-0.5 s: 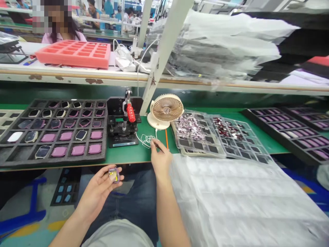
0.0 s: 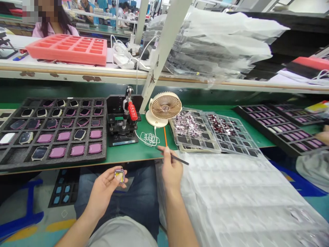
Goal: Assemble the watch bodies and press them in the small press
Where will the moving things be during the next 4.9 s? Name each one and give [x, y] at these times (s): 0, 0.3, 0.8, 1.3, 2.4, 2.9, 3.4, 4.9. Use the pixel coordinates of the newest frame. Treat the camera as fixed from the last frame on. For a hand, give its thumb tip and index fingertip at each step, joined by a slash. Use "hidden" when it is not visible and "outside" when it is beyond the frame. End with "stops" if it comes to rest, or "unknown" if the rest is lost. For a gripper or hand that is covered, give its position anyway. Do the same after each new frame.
black tweezers: [177, 158] [200, 192] [201, 131] [205, 128] [151, 183] [154, 190] [144, 193] [291, 204]
purple watch body: [120, 176] [118, 180] [118, 189] [125, 189] [125, 180] [127, 178] [125, 187] hidden
left hand: [121, 174]/[122, 168] [121, 178]/[120, 172] [119, 186]/[120, 180] [126, 184]/[128, 179] [119, 173]/[124, 169] [123, 182]/[122, 170] [125, 195]/[120, 187] unknown
right hand: [166, 149]/[159, 149] [187, 179]/[179, 180] [197, 132]/[198, 131] [200, 130]/[202, 130] [140, 182]/[134, 186] [141, 187]/[138, 192] [135, 187]/[137, 195] [277, 203]/[272, 206]

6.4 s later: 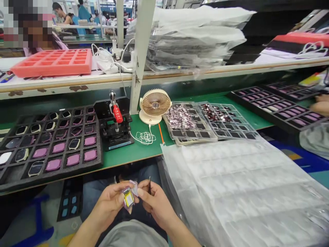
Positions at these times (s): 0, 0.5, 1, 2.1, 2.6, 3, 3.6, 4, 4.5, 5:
black tweezers: [150, 187] [146, 206] [142, 206] [139, 195] [137, 175] hidden hidden hidden hidden hidden
purple watch body: [129, 198] [126, 188] [127, 188] [127, 186] [126, 183] [124, 148] [121, 159] [119, 146] hidden hidden
purple watch back cover: [135, 188] [131, 188] [128, 187] [128, 185] [126, 182] [124, 148] [121, 159] [119, 146] hidden hidden
red press lever: [117, 114] [117, 114] [117, 114] [117, 114] [117, 114] [116, 115] [108, 78] stops
purple watch with back cover: hidden hidden hidden hidden hidden hidden [115, 135] [125, 135] [111, 146] [1, 177]
left hand: [126, 196]/[134, 186] [126, 198]/[126, 179] [127, 197]/[127, 179] [126, 184]/[129, 182] [121, 181]/[128, 178] [125, 149]/[128, 147] [120, 160]/[124, 155] [117, 150]/[120, 142] unknown
right hand: [139, 189]/[138, 189] [135, 198]/[131, 192] [138, 196]/[129, 191] [131, 191]/[131, 193] [131, 170]/[134, 186] [120, 122]/[111, 109] [120, 139]/[115, 135] [127, 138]/[122, 131] [107, 152]/[107, 142] outside/[9, 173]

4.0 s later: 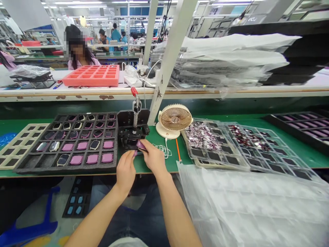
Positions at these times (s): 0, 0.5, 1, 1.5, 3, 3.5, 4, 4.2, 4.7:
black tweezers: hidden hidden hidden [115, 109] hidden [167, 177] [147, 192] [146, 198] [147, 200]
purple watch with back cover: [141, 145] [129, 153] [39, 160] [46, 160] stops
purple watch body: [42, 146] [42, 146] [42, 146] [42, 146] hidden [27, 147] [117, 185] [123, 188] [124, 187]
right hand: [142, 148]/[139, 140] [124, 158]/[126, 148] [37, 165]/[45, 158] [100, 106]/[101, 106] [156, 166]/[153, 169] [171, 162]/[164, 175] [134, 190]/[133, 187] [134, 194]/[132, 191] [135, 196]/[132, 192]

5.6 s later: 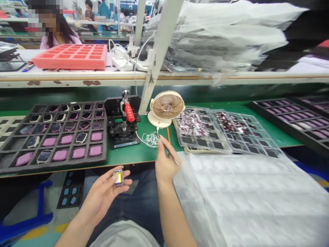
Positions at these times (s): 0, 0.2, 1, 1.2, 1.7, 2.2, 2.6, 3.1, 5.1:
black tweezers: [168, 150] [162, 143] [210, 131] [205, 130] [213, 128] [205, 124] [205, 125] [154, 187] outside
purple watch body: [119, 178] [123, 183] [129, 191] [123, 194] [130, 190] [130, 192] [130, 190] [135, 174] hidden
left hand: [120, 174]/[123, 167] [119, 176]/[125, 171] [127, 186]/[130, 180] [121, 188]/[124, 183] [130, 183]/[132, 179] [129, 186]/[131, 182] [129, 184]/[131, 180] [133, 171]/[133, 168] unknown
right hand: [157, 143]/[157, 140] [156, 138]/[155, 138] [205, 136]/[207, 138] [199, 132]/[203, 132] [207, 130]/[208, 130] [199, 127]/[202, 127] [199, 126]/[201, 127] [155, 179]/[151, 179] outside

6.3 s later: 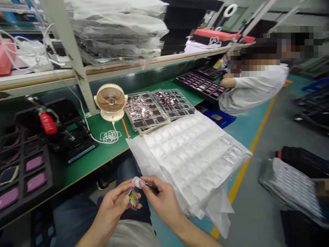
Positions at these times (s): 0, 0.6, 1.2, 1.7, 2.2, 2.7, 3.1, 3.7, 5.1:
black tweezers: [152, 187] [129, 189] [111, 214] [109, 206] [107, 204] [100, 159] [98, 145] [96, 127] hidden
purple watch body: hidden hidden hidden hidden hidden hidden hidden [80, 141] outside
purple watch back cover: hidden hidden hidden hidden hidden hidden hidden [80, 141] outside
red press lever: [48, 123] [48, 123] [48, 123] [48, 123] [48, 123] [48, 123] [61, 125] [40, 69] [40, 69]
purple watch body: [133, 198] [99, 210] [93, 203] [94, 193] [94, 198] [84, 174] [91, 157] [83, 160] hidden
purple watch back cover: [137, 182] [111, 196] [96, 201] [95, 192] [94, 196] [84, 173] [91, 157] [83, 159] hidden
left hand: [129, 193]/[134, 184] [95, 211]/[103, 195] [94, 211]/[95, 190] [91, 193]/[93, 182] [90, 197]/[91, 189] [84, 175]/[88, 167] [91, 158]/[94, 156] [83, 161]/[87, 156] [94, 144]/[91, 137]
right hand: [142, 183]/[139, 180] [113, 201]/[115, 197] [105, 207]/[96, 206] [102, 199]/[98, 190] [97, 202]/[103, 207] [88, 155]/[90, 161] [69, 127]/[39, 123] [81, 120]/[81, 119] outside

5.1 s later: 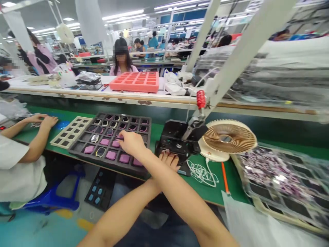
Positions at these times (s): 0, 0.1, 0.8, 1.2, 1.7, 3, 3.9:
black tweezers: hidden hidden [180, 85] [204, 93] hidden [202, 226] [202, 233]
purple watch body: [120, 137] [94, 137] [84, 138] stops
purple watch back cover: [120, 137] [94, 137] [84, 138] stops
red press lever: [201, 99] [201, 99] [196, 95] [212, 99] [192, 139] stops
purple watch body: [141, 138] [141, 138] [141, 138] [141, 138] [141, 138] [163, 191] [165, 193]
left hand: [179, 167]/[179, 158] [178, 167]/[178, 157] [175, 167]/[177, 157] [166, 184]/[174, 176] [132, 141]/[136, 141] [172, 193]/[166, 179] [174, 194]/[168, 182]
right hand: [118, 141]/[119, 137] [96, 139]/[99, 135] [165, 86]/[168, 87] [192, 95]/[195, 99] [204, 154]/[197, 144] [180, 208]/[182, 200] [181, 212]/[183, 203]

